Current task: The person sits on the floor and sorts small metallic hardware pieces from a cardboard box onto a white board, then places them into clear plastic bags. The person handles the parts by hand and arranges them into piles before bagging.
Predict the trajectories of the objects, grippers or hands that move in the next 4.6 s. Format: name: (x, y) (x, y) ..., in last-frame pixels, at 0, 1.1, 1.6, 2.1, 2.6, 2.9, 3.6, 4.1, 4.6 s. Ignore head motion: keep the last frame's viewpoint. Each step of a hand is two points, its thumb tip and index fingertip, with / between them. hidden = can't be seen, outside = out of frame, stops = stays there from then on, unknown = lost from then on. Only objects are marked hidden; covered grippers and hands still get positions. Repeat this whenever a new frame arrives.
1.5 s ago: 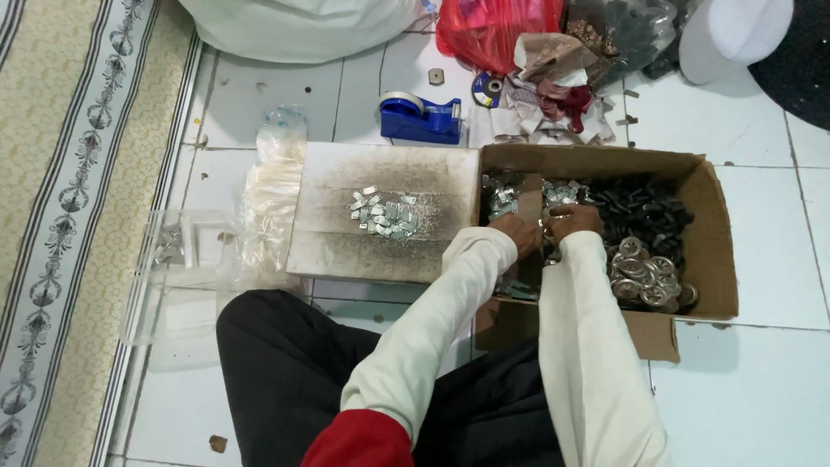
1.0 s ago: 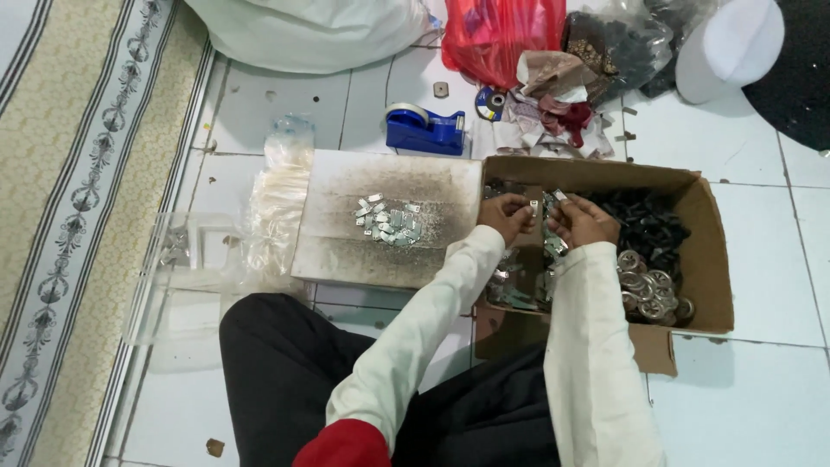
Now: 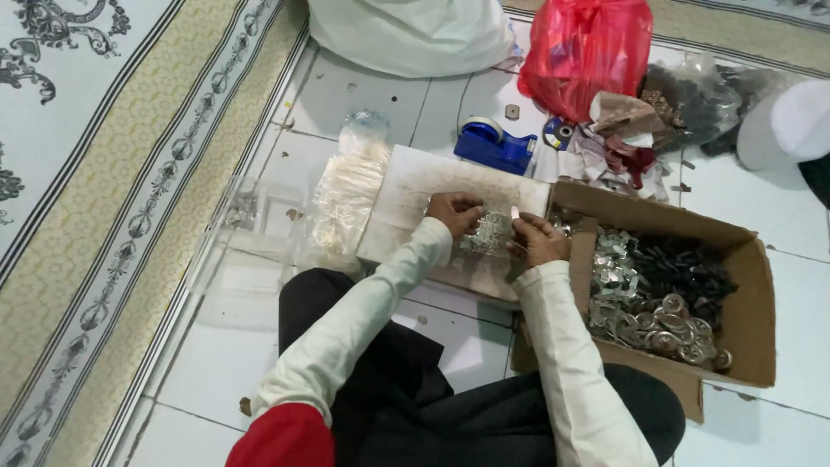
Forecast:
small silver metal plate: hidden hidden hidden (595, 226) (599, 215) (517, 203) hidden hidden hidden
small silver metal plate: hidden hidden hidden (624, 230) (619, 224) (543, 221) hidden hidden hidden
left hand: (482, 211)/(481, 203) (561, 277)/(563, 284) (556, 284)/(551, 280) (594, 232)/(591, 226) (599, 216)/(597, 211) (516, 207)/(512, 202) (518, 258)/(522, 233) (559, 263)/(554, 270) (559, 257)/(553, 263)
right hand: (512, 221)/(521, 217) (574, 274)/(577, 276) (578, 284)/(578, 275) (619, 239)/(625, 235) (617, 234)/(623, 229) (543, 227)/(548, 218) (575, 238)/(579, 231) (581, 272)/(576, 275) (580, 268)/(579, 257)

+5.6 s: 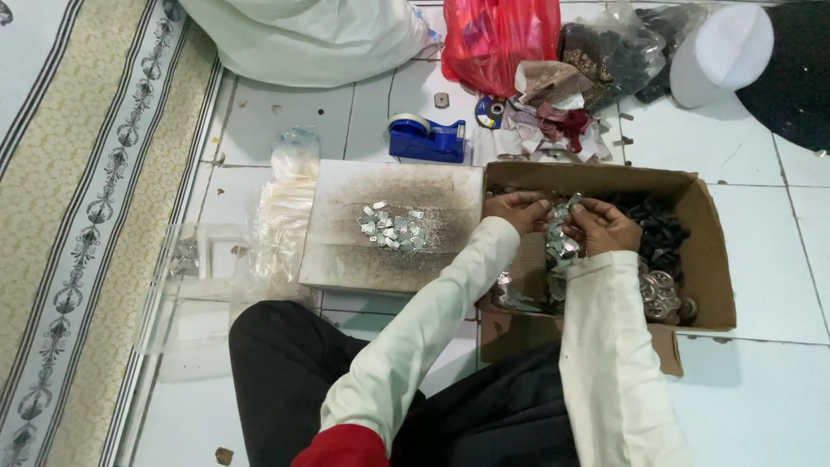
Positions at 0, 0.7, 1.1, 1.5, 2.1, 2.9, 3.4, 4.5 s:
small silver metal plate: (552, 198) (457, 187) hidden hidden hidden hidden hidden hidden
small silver metal plate: (575, 200) (493, 203) (418, 223) hidden hidden hidden hidden hidden
left hand: (549, 203)/(545, 198) (456, 198)/(451, 194) (395, 220)/(393, 215) (454, 217)/(454, 211) (516, 235)/(513, 242) (520, 237)/(519, 233) (525, 227)/(522, 223) (525, 207)/(526, 200)
right hand: (572, 207)/(583, 203) (490, 204)/(497, 198) (423, 228)/(422, 218) (521, 210)/(521, 199) (529, 253)/(524, 243) (533, 251)/(537, 240) (537, 250)/(531, 239) (549, 210)/(559, 198)

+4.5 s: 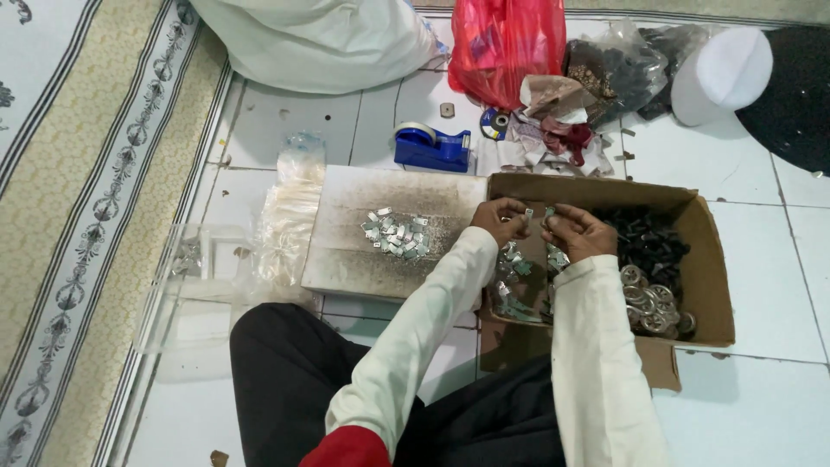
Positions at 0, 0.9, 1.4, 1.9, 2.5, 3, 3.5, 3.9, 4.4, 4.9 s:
small silver metal plate: (528, 213) (429, 216) hidden hidden hidden hidden hidden hidden hidden hidden
small silver metal plate: (549, 213) (460, 229) hidden hidden hidden hidden hidden hidden hidden hidden
small silver metal plate: hidden hidden hidden hidden hidden hidden hidden hidden (521, 222) (487, 208)
left hand: (524, 218)/(526, 210) (427, 218)/(424, 212) (435, 229)/(432, 226) (523, 257)/(523, 253) (510, 255)/(511, 253) (518, 245)/(517, 227) (526, 232)/(526, 228) (518, 223)/(518, 224) (517, 221)/(520, 215) (483, 211)/(483, 201)
right hand: (549, 221)/(558, 209) (458, 230)/(467, 216) (502, 223)/(512, 214) (532, 261)/(529, 249) (535, 259)/(527, 254) (527, 239)/(533, 240) (535, 227)/(539, 232) (530, 223)/(536, 222) (537, 221)/(542, 217) (523, 226)/(530, 220)

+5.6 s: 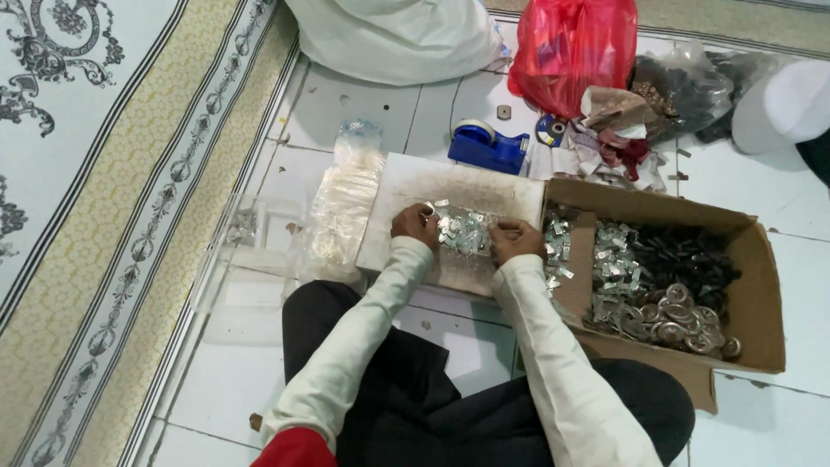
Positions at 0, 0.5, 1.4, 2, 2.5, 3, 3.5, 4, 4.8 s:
small silver metal plate: hidden hidden hidden (589, 210) (509, 196) hidden hidden hidden hidden
small silver metal plate: hidden hidden (598, 236) (610, 219) (537, 210) hidden hidden hidden hidden
left hand: (436, 219)/(432, 215) (571, 263)/(569, 261) (577, 238)/(580, 230) (582, 215)/(583, 208) (506, 204)/(504, 198) (452, 213)/(447, 214) (567, 264)/(566, 260) (557, 254)/(559, 259) (568, 236)/(574, 229)
right hand: (487, 226)/(498, 224) (580, 269)/(580, 258) (595, 235)/(602, 231) (608, 226)/(617, 221) (536, 218)/(546, 213) (511, 228)/(518, 229) (580, 273)/(585, 267) (588, 266)/(592, 263) (586, 241)/(592, 239)

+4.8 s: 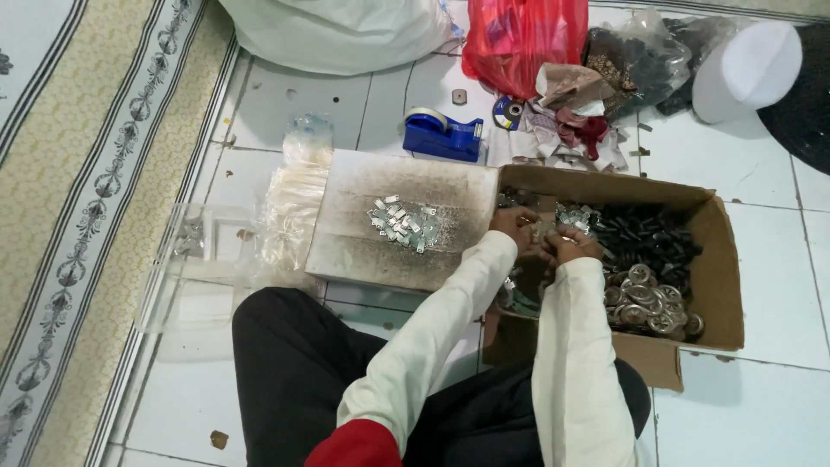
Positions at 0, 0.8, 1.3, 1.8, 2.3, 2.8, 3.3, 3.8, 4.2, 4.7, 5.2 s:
small silver metal plate: hidden hidden hidden (534, 218) (535, 219) (536, 216) (532, 214) (451, 205) (405, 209) hidden hidden
small silver metal plate: hidden hidden hidden hidden hidden hidden (553, 225) (504, 213) (432, 223) hidden hidden
left hand: (530, 227)/(535, 219) (536, 224)/(537, 218) (531, 218)/(535, 214) (533, 215)/(537, 211) (531, 219)/(532, 210) (526, 217)/(532, 210) (532, 219)/(528, 212) (451, 212)/(448, 205) (400, 214)/(398, 209) (525, 239)/(527, 241) (525, 238)/(524, 243)
right hand: (547, 231)/(555, 228) (543, 223)/(551, 213) (537, 234)/(540, 209) (534, 229)/(539, 206) (533, 231)/(540, 205) (536, 224)/(542, 202) (553, 225)/(577, 209) (502, 219)/(511, 210) (428, 227)/(439, 224) (543, 243)/(543, 234) (542, 240)/(545, 244)

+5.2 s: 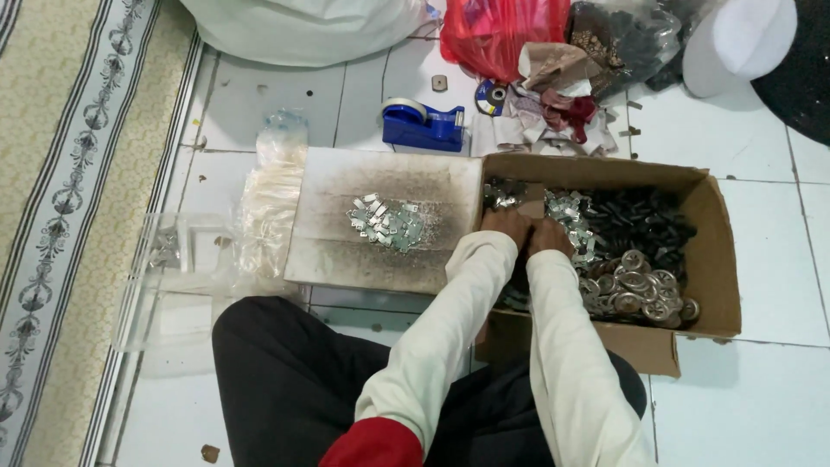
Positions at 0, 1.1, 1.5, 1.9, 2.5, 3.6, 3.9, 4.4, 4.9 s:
small silver metal plate: hidden (517, 201) (457, 185) (404, 192) hidden hidden hidden hidden hidden
small silver metal plate: hidden (534, 203) (508, 192) (434, 203) hidden hidden hidden hidden hidden
left hand: (516, 227)/(515, 232) (512, 206)/(514, 202) (454, 194)/(454, 187) (401, 201)/(400, 195) (374, 233)/(370, 224) (388, 224)/(386, 222) (374, 231)/(375, 221) (293, 226)/(281, 224) (273, 222)/(267, 219)
right hand: (532, 228)/(536, 233) (536, 207)/(540, 204) (512, 200)/(516, 195) (436, 208)/(441, 201) (431, 245)/(436, 232) (432, 218)/(443, 211) (377, 221)/(388, 205) (289, 230)/(299, 203) (297, 227)/(296, 220)

